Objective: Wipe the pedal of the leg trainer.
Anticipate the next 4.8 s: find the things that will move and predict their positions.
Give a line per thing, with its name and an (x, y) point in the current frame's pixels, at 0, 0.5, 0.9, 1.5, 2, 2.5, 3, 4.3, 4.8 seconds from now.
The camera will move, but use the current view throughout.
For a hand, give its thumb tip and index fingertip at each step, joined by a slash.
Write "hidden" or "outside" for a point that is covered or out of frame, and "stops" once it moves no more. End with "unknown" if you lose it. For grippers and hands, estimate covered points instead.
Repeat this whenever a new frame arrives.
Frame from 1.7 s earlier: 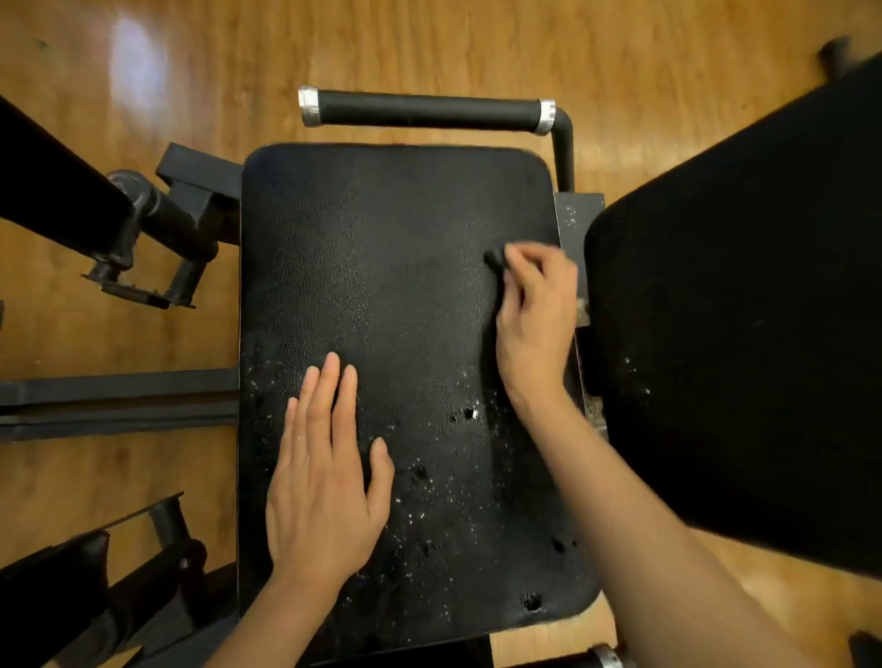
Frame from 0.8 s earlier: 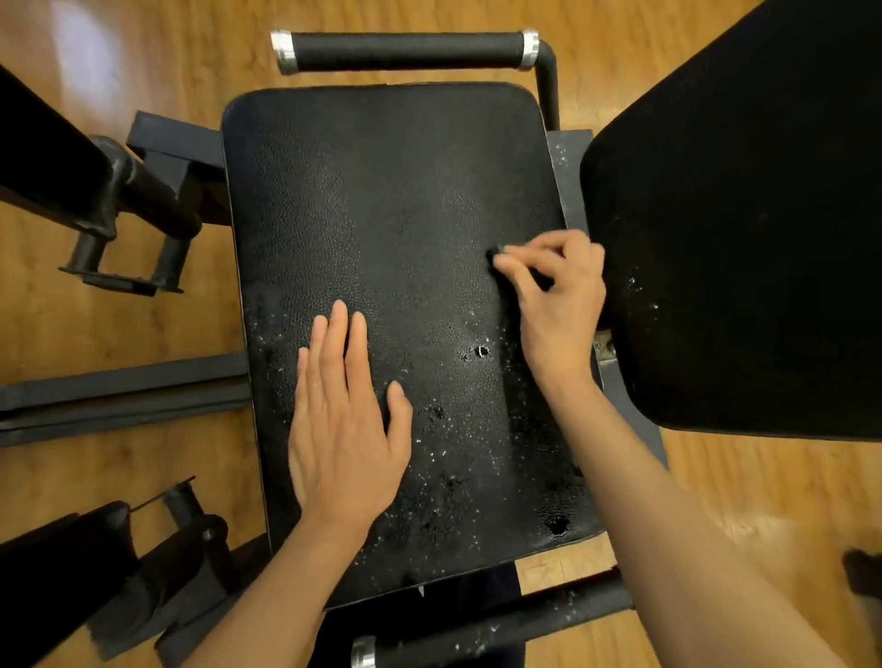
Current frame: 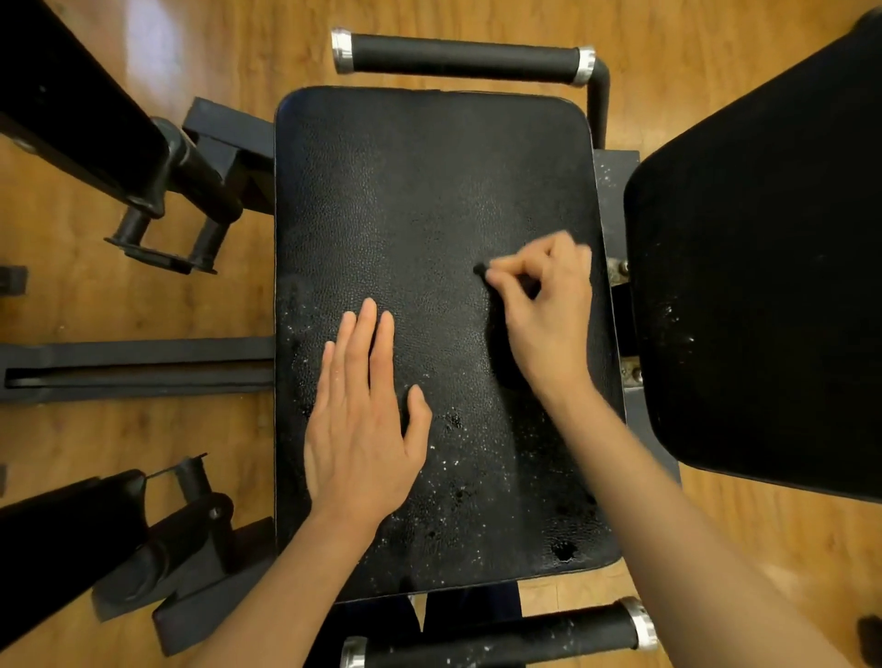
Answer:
grey and yellow rag: (504, 278) (452, 371) (426, 390) (373, 259) (352, 280) (330, 411) (296, 274) (276, 397) (333, 409)
left hand: (409, 382)/(376, 313) (406, 383)/(375, 313) (352, 485)/(313, 422) (353, 495)/(310, 437) (353, 497)/(313, 438) (350, 499)/(305, 442) (363, 557)/(301, 506) (354, 557)/(295, 511) (355, 557)/(295, 511)
right hand: (488, 272)/(486, 279) (443, 363)/(438, 368) (414, 381)/(404, 385) (356, 254)/(349, 257) (335, 277)/(324, 283) (308, 414)/(301, 422) (257, 270)/(265, 274) (257, 396)/(252, 397) (322, 418)/(307, 389)

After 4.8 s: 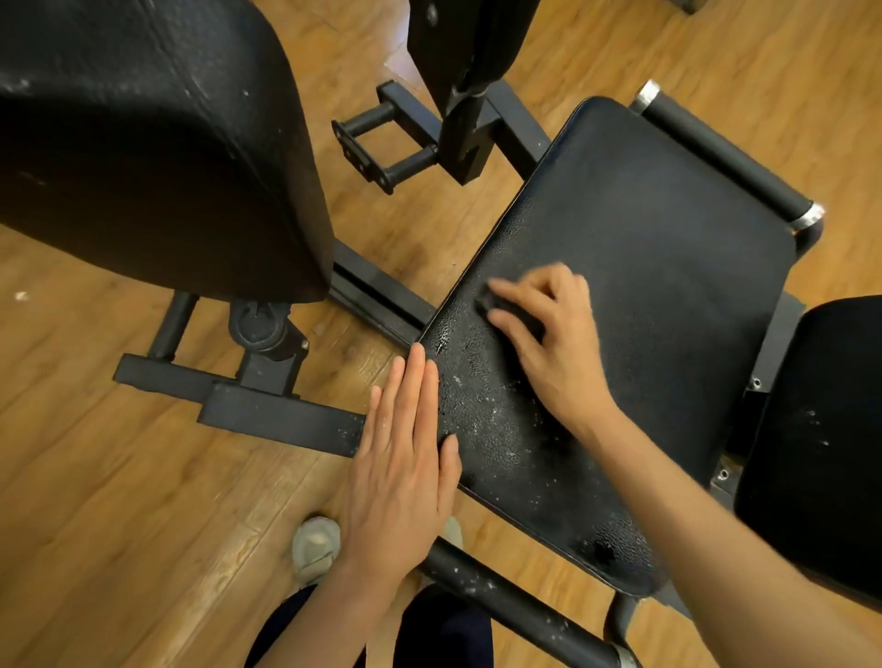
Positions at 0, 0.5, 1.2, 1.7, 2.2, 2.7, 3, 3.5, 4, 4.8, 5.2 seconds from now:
grey and yellow rag: (504, 309) (524, 365) (422, 325) (454, 372) (482, 338) (406, 402) (411, 412) (453, 438) (528, 507) (532, 479) (553, 464)
left hand: (443, 429)/(421, 363) (441, 420)/(408, 356) (425, 445)/(382, 392) (425, 447)/(382, 393) (388, 477)/(355, 425) (389, 478)/(357, 425) (390, 474)/(363, 421) (398, 474)/(366, 420) (453, 471)/(433, 408) (455, 471)/(436, 409) (487, 481)/(487, 415)
right hand: (496, 308)/(495, 282) (510, 363)/(502, 350) (410, 321)/(405, 306) (446, 375)/(439, 350) (469, 331)/(472, 312) (402, 407)/(394, 384) (393, 402)/(386, 387) (441, 436)/(432, 419) (510, 500)/(509, 503) (524, 474)/(522, 475) (554, 456)/(552, 461)

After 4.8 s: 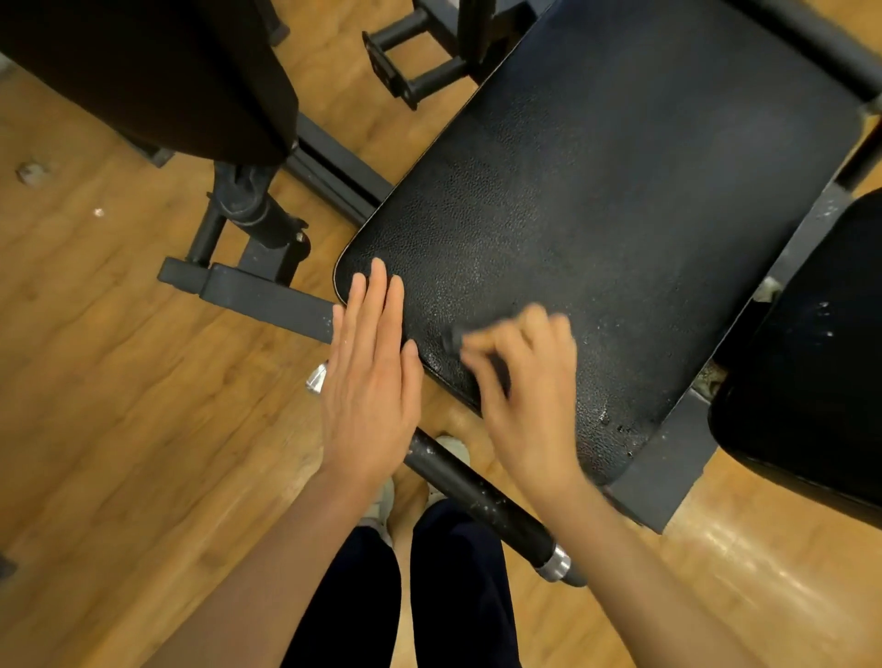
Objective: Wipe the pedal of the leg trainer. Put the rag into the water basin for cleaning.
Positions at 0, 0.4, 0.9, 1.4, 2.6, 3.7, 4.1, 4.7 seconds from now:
grey and yellow rag: (480, 353) (506, 343) (514, 424) (620, 308) (612, 290) (507, 375) (520, 426) (395, 610)
left hand: (400, 335)/(388, 274) (432, 348)/(440, 285) (440, 350)/(440, 288) (438, 351)/(441, 289) (434, 350)/(440, 288) (408, 356)/(415, 294) (306, 553)/(283, 474) outside
right hand: (471, 346)/(470, 348) (508, 334)/(506, 339) (503, 415)/(501, 417) (614, 309)/(610, 304) (607, 287)/(610, 288) (483, 399)/(512, 337) (554, 482)/(518, 413) (429, 621)/(380, 582)

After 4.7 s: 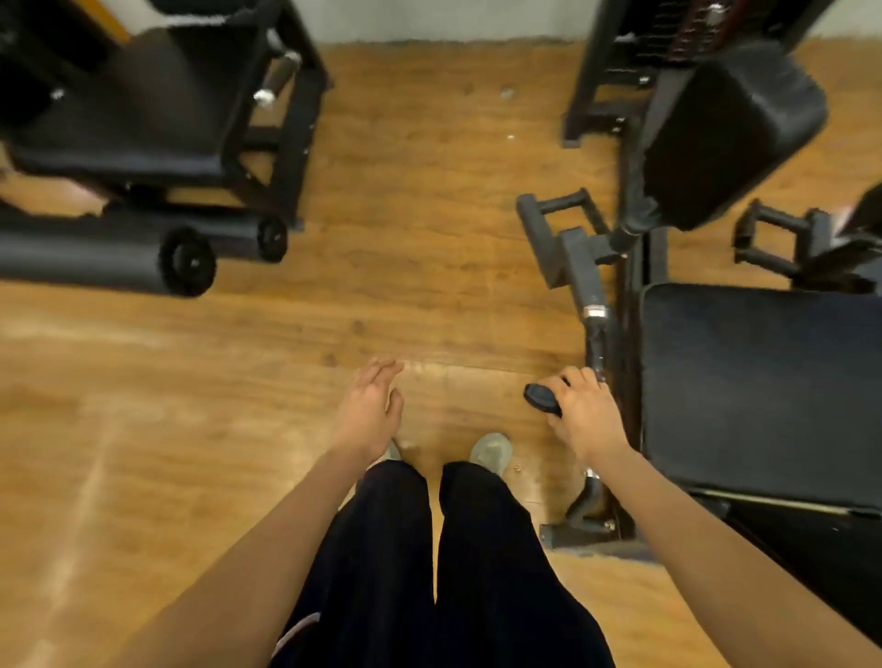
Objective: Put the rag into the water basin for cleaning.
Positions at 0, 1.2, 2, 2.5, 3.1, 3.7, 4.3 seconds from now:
grey and yellow rag: (544, 398) (253, 489) outside outside outside outside outside
left hand: (392, 387)/(397, 361) outside outside outside outside outside outside
right hand: (553, 414)/(549, 385) (258, 488)/(248, 479) outside outside outside outside outside

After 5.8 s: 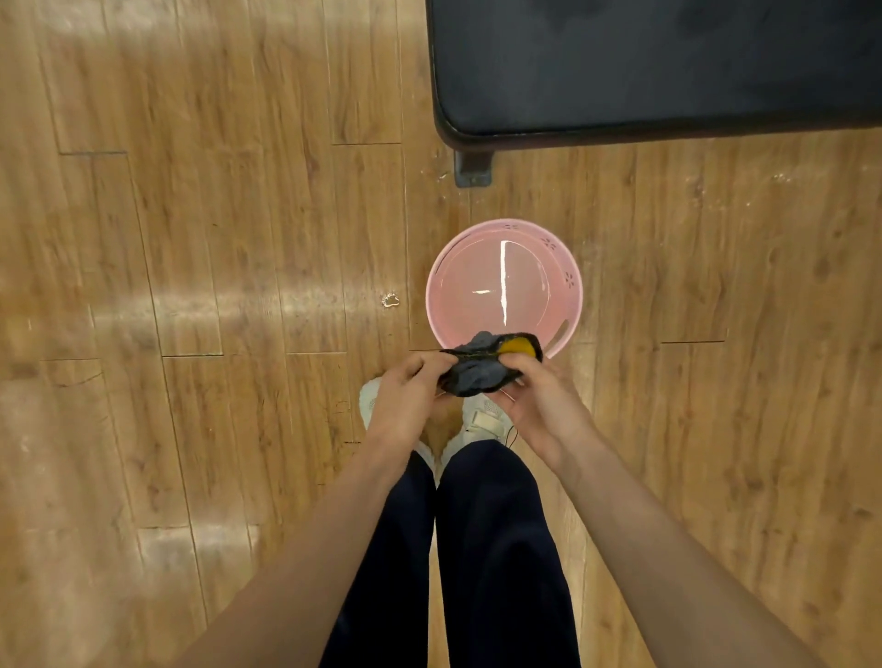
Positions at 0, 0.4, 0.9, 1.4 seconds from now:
grey and yellow rag: (485, 364) (483, 336) (456, 332) (445, 326)
left hand: (450, 363)/(463, 363) (457, 351)/(453, 340) (397, 335)/(419, 332) (396, 338)/(411, 315)
right hand: (496, 361)/(488, 346) (488, 321)/(492, 320) (492, 332)/(500, 325) (484, 316)/(483, 318)

